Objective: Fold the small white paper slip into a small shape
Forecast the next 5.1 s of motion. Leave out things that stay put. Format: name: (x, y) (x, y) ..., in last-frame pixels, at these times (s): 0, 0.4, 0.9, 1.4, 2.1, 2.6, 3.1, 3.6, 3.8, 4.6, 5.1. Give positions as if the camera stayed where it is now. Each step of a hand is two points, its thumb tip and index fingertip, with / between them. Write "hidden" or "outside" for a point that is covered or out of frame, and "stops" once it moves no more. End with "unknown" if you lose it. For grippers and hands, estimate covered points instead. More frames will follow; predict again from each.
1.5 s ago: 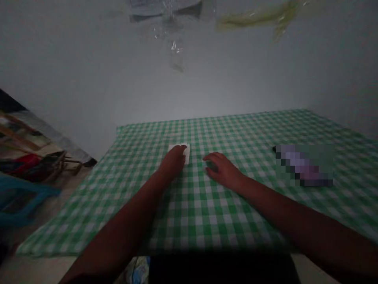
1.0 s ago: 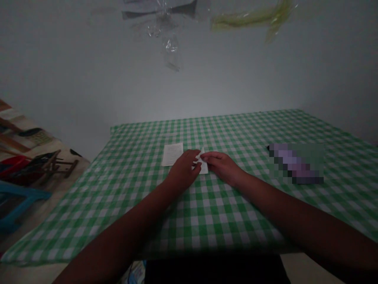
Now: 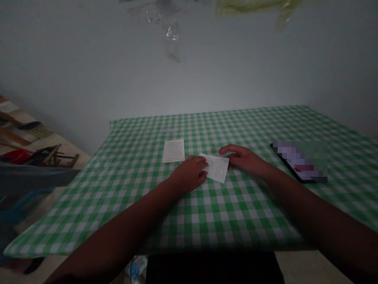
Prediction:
small white printed paper slip: (214, 167) (213, 166) (215, 167) (215, 172) (214, 169) (213, 170) (212, 171) (207, 171) stops
left hand: (206, 174)/(209, 166) (206, 173)/(209, 167) (209, 177)/(212, 172) (210, 183)/(215, 179) (209, 181)/(212, 175) (209, 180)/(212, 171) (206, 176)/(211, 169) (199, 172)/(201, 166) stops
right hand: (227, 161)/(220, 155) (226, 168)/(218, 167) (229, 166)/(226, 170) (225, 169)/(215, 164) (226, 162)/(225, 160) (224, 171)/(214, 164) (225, 175)/(212, 171) (218, 181)/(206, 174) (214, 183)/(204, 176) (212, 185)/(202, 178) (213, 187)/(202, 178)

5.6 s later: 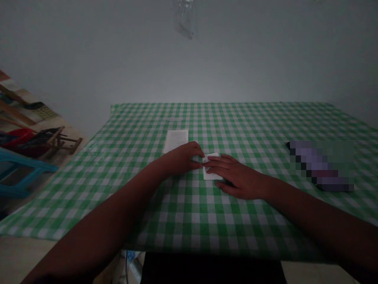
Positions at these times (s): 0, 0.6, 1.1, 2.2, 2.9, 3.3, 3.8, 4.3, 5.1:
left hand: (202, 166)/(206, 160) (201, 167)/(204, 162) (202, 168)/(205, 162) (204, 172)/(205, 163) stops
right hand: (219, 186)/(206, 174) (218, 186)/(205, 179) (218, 185)/(209, 182) (217, 183)/(207, 180) (218, 184)/(207, 182) (218, 184)/(208, 182) (218, 183)/(208, 182) (218, 183)/(209, 182) (217, 182)/(207, 179)

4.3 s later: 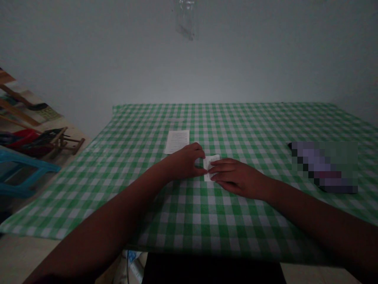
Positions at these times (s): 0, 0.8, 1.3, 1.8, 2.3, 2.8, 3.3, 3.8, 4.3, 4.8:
right hand: (219, 184)/(210, 183) (218, 183)/(208, 180) (219, 183)/(208, 180) (219, 183)/(208, 180) (218, 183)/(207, 181) (220, 175)/(210, 173) (221, 163)/(216, 164) (222, 157)/(219, 151) (225, 171)/(219, 159) (221, 165)/(218, 159)

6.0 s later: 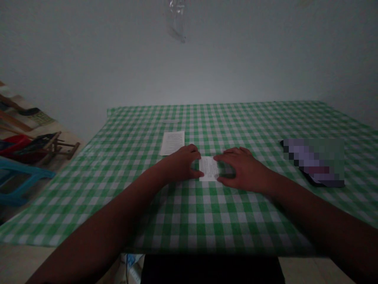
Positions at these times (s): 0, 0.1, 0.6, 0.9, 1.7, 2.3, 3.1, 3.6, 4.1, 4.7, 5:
left hand: (202, 177)/(202, 162) (202, 177)/(202, 161) (202, 177)/(202, 161) (202, 177)/(202, 162) (202, 177)/(202, 162) (202, 178)/(202, 161) (209, 176)/(202, 161) (201, 170)/(206, 164) (210, 180)/(209, 170) stops
right hand: (219, 178)/(214, 160) (219, 174)/(214, 160) (217, 159)/(215, 158) (218, 174)/(219, 178) (219, 160)/(214, 153) (223, 164)/(218, 161) (217, 159)/(216, 160) (220, 173)/(216, 172) (220, 164)/(223, 161) (224, 162)/(225, 157) (218, 168)/(220, 161)

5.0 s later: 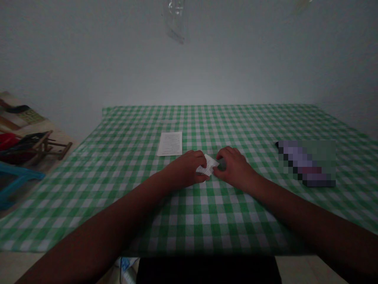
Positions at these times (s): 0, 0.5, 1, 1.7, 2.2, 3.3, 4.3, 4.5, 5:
small white printed paper slip: (207, 165) (209, 166) (210, 162) (212, 165) (214, 164) hidden hidden (216, 168) (214, 162)
left hand: (207, 180)/(206, 171) (209, 181)/(206, 169) (204, 171)/(205, 171) (205, 163)/(205, 163) (210, 165)/(212, 163) (212, 168)/(213, 168) (212, 168)/(213, 168) (210, 167)/(211, 167) (207, 164)/(209, 165)
right hand: (215, 169)/(217, 162) (223, 160)/(222, 156) (214, 169)/(214, 169) (220, 166)/(219, 167) (218, 166)/(220, 167) (217, 169)/(220, 171) (219, 169)/(221, 172) (219, 169)/(220, 172) (221, 166)/(221, 168)

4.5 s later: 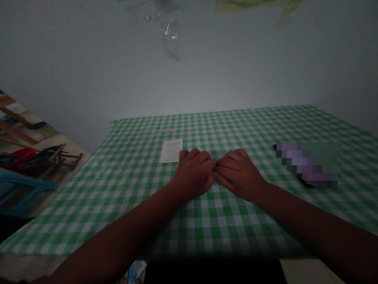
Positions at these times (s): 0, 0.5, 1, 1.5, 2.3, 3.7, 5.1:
small white printed paper slip: (213, 173) (211, 167) (211, 167) (212, 167) (210, 166) (217, 167) (216, 164)
left hand: (208, 172)/(209, 172) (205, 169)/(206, 170) (202, 168)/(203, 169) (207, 170)/(208, 170) (201, 164)/(201, 163) (215, 171)/(211, 174) (212, 167)/(207, 170)
right hand: (215, 174)/(217, 176) (217, 171)/(218, 172) (219, 169)/(219, 171) (216, 171)/(218, 172) (219, 166)/(220, 167) (218, 169)/(216, 168) (226, 160)/(226, 160)

